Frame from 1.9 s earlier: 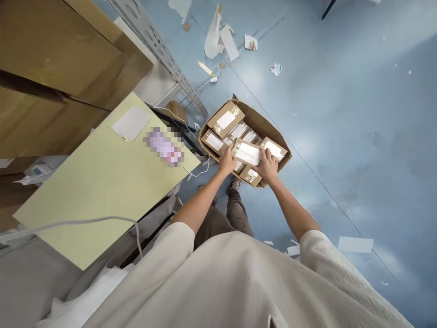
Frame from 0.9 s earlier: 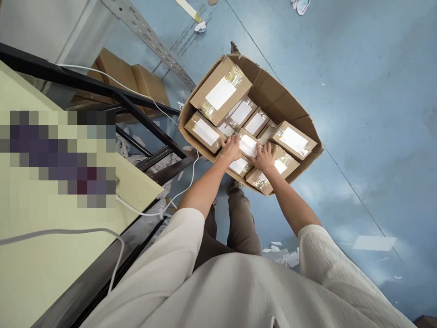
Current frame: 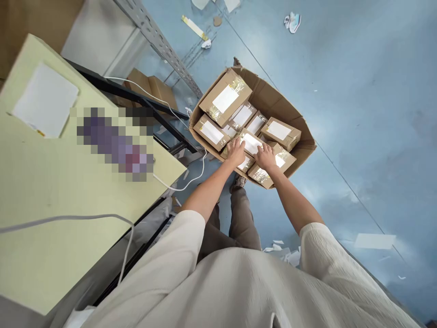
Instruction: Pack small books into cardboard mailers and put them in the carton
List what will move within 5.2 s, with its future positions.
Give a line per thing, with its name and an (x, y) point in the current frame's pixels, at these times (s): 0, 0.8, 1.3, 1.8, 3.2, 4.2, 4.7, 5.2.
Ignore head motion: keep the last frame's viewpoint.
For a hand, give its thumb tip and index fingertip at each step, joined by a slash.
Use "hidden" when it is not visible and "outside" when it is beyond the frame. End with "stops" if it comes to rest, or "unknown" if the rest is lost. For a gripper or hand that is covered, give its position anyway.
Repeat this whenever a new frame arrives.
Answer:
sealed cardboard mailer with white label: (251, 144) (234, 168) stops
left hand: (242, 153)/(246, 141) (176, 222)/(196, 196) (44, 314)/(40, 274) outside outside outside unknown
right hand: (254, 154)/(257, 147) (225, 215)/(227, 191) (119, 264)/(113, 232) outside outside outside outside/(3, 286) (41, 232)/(52, 212)

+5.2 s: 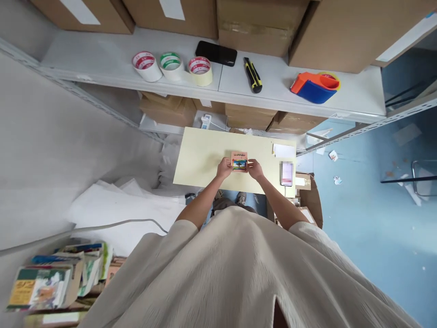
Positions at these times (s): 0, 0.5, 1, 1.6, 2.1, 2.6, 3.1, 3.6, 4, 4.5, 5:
small pink book: (239, 161) (238, 161) (238, 161) (243, 162) (233, 159) (231, 160) (232, 161) (241, 161) (228, 159) (223, 159) (211, 152)
left hand: (233, 168)/(232, 160) (230, 168)/(234, 163) (232, 170)/(236, 163) (239, 169)/(242, 165) (226, 165)/(227, 160) (227, 171)/(228, 165) (228, 173)/(229, 166) (239, 171)/(239, 166) (216, 162)/(219, 158) (218, 172)/(223, 165) (208, 174)/(212, 161)
right hand: (244, 164)/(246, 161) (246, 169)/(247, 165) (244, 167)/(244, 164) (245, 165)/(247, 165) (237, 168)/(237, 167) unknown

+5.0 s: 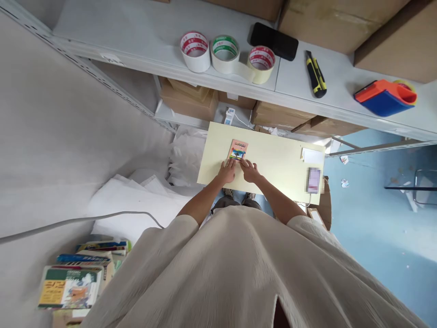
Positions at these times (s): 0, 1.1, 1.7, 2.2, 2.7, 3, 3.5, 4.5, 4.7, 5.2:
small pink book: (238, 151) (218, 136) stops
orange and blue tape dispenser: (386, 97) (386, 97) (386, 97) (386, 97) (378, 99) (352, 132) (299, 169) (300, 176) stops
left hand: (233, 175)/(236, 160) (214, 166)/(218, 147) (255, 153)/(255, 134) (279, 147)/(282, 133) (280, 150)/(282, 139) (283, 157)/(284, 144) (269, 164)/(270, 154) (228, 184)/(227, 174) (214, 197)/(211, 188) (177, 222)/(175, 214)
right hand: (245, 176)/(238, 162) (242, 170)/(237, 155) (311, 163)/(315, 150) (376, 119)/(390, 97) (375, 109)/(379, 97) (341, 147)/(341, 143) (294, 174)/(294, 174) (255, 170)/(252, 172) (236, 182)/(234, 185) (198, 209)/(197, 210)

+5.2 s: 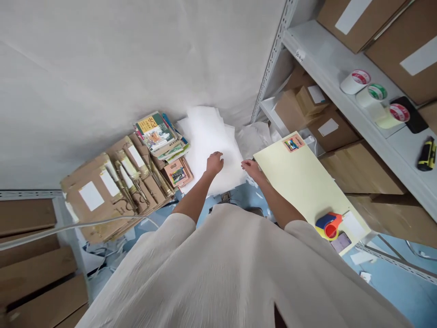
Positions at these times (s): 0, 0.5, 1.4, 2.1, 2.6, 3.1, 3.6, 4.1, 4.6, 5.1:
small pink book: (294, 143) (294, 143) (294, 143) (294, 143) (294, 143) (294, 143) (294, 143) (294, 143) (292, 140) (300, 168)
thin white foam sheet: (220, 159) (217, 158) (241, 146) (272, 160) (287, 170) (289, 181) stops
left hand: (221, 159)/(223, 155) (213, 156)/(216, 151) (250, 156)/(252, 155) (261, 164)/(264, 161) (278, 170)/(279, 168) (275, 180)/(278, 176) (279, 163)/(280, 162) (283, 143)/(282, 139) (281, 143)/(281, 138) (286, 164)/(288, 162)
right hand: (242, 165)/(242, 164) (228, 160)/(229, 159) (256, 150)/(256, 150) (284, 160)/(284, 159) (299, 182)/(298, 181) unknown

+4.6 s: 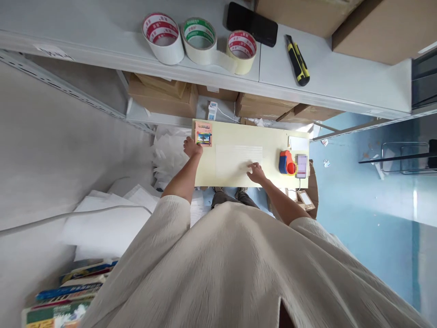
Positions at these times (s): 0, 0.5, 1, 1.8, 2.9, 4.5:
small pink book: (203, 134) (235, 151) (237, 155) (240, 161) (242, 159) (228, 157)
thin white foam sheet: (239, 162) (239, 162) (246, 162) (237, 159) (239, 158) (228, 155)
left hand: (199, 144)/(194, 140) (224, 159)/(223, 154) unknown
right hand: (248, 173)/(247, 167) (250, 170)/(248, 166) (257, 168)/(257, 164) (246, 166)/(244, 161) (245, 167)/(246, 166) (235, 164)/(234, 162)

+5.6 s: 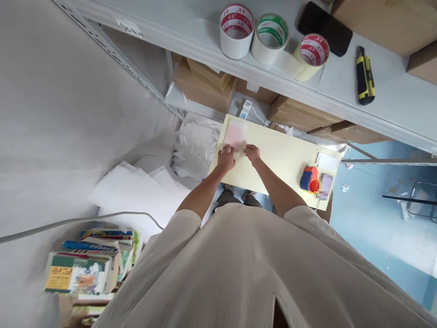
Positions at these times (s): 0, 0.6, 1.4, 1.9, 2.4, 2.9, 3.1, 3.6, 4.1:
left hand: (231, 160)/(235, 149) (241, 164)/(240, 149) (206, 233)/(196, 223) (162, 301)/(150, 293) outside outside outside outside outside
right hand: (245, 151)/(244, 148) (265, 172)/(266, 171) (227, 220)/(227, 216) (176, 284)/(175, 279) (157, 322)/(156, 311) (158, 314)/(156, 313) (154, 322)/(151, 322) outside outside

